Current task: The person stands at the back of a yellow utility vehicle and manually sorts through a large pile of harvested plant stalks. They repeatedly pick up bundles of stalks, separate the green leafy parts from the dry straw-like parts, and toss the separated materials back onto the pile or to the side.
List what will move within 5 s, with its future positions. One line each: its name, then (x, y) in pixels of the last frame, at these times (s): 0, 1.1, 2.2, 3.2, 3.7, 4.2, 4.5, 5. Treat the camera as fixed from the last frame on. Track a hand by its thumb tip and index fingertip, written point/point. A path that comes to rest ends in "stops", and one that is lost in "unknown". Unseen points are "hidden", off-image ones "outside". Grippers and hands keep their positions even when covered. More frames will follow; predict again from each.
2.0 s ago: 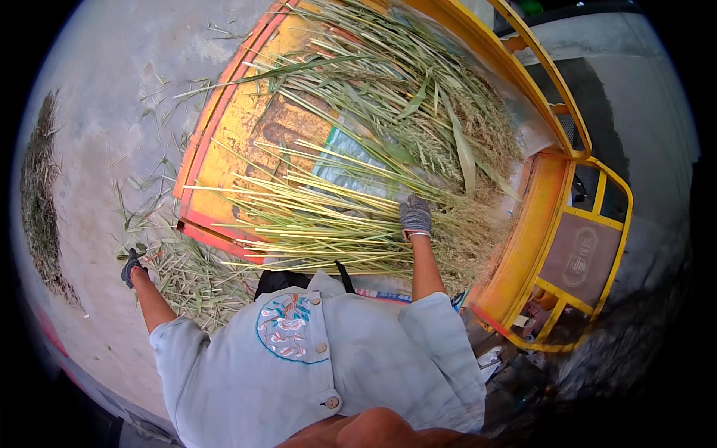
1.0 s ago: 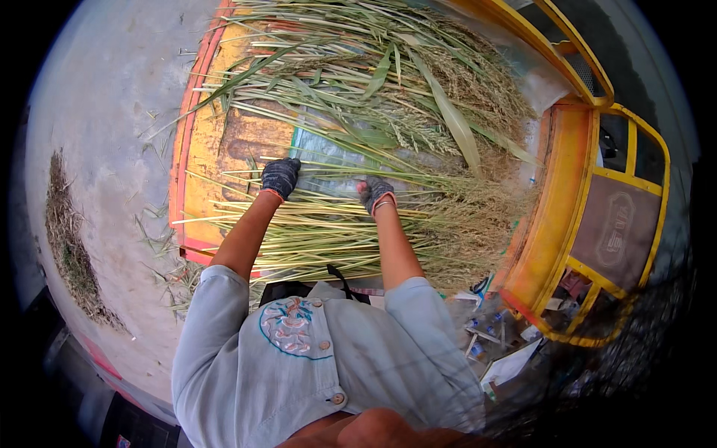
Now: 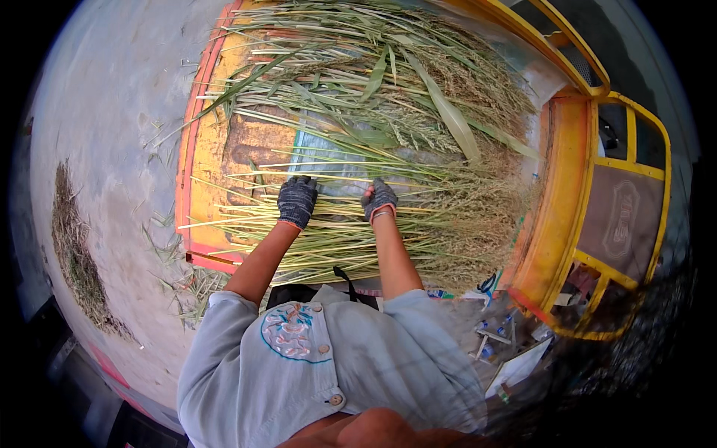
seed-headed stalk with long dark leaf: (263, 71) (263, 71) (263, 71) (303, 96) (297, 123) (338, 187) (343, 221) (278, 193)
seed-headed stalk with light green leaves: (350, 143) (350, 143) (324, 161) (347, 176) (347, 176) (353, 186) (351, 208) (311, 185)
left hand: (314, 190)/(312, 182) (160, 283)/(141, 277) (300, 158)/(297, 153) (306, 116)/(312, 95) (304, 144)/(292, 138) (344, 198)/(353, 179) (340, 233)/(349, 222) (285, 214)/(275, 210)
right hand: (377, 179)/(375, 183) (394, 177)/(390, 182) (376, 159)/(372, 163) (371, 175)/(372, 177) (368, 172)/(367, 176) (335, 190)/(339, 186) (342, 215)/(347, 210) (366, 214)/(373, 199)

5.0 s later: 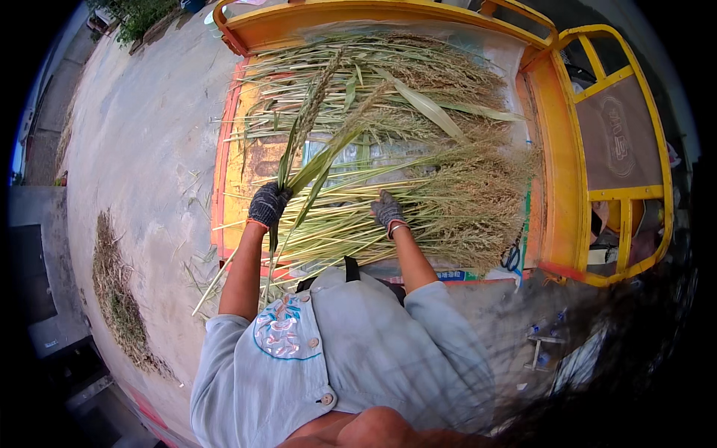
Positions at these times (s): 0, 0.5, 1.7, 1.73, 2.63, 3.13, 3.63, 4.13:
seed-headed stalk with long dark leaf: (286, 177) (301, 188) (328, 226) (327, 228) (317, 204) (330, 218) (367, 201) (376, 208)
seed-headed stalk with light green leaves: (311, 171) (328, 178) (345, 220) (344, 222) (332, 205) (339, 220) (373, 209) (386, 216)
long green leaf with pale sheath: (291, 146) (300, 147) (334, 179) (327, 179) (226, 144) (258, 125) stops
narrow green leaf strip: hidden hidden hidden hidden (362, 193) (341, 221) (181, 327) hidden
left hand: (290, 191)/(285, 192) (308, 202)/(306, 202) (310, 248)/(305, 239) (305, 252)/(299, 243) (323, 236)/(301, 218) (316, 238)/(309, 239) (192, 331)/(182, 339) (287, 215)/(275, 214)
right hand: (370, 203)/(376, 192) (355, 163)/(353, 163) (424, 154)/(416, 164) (427, 153)/(417, 162) (435, 172)/(425, 168) (445, 169)/(433, 168) (481, 193)/(479, 184) (478, 188)/(477, 196)

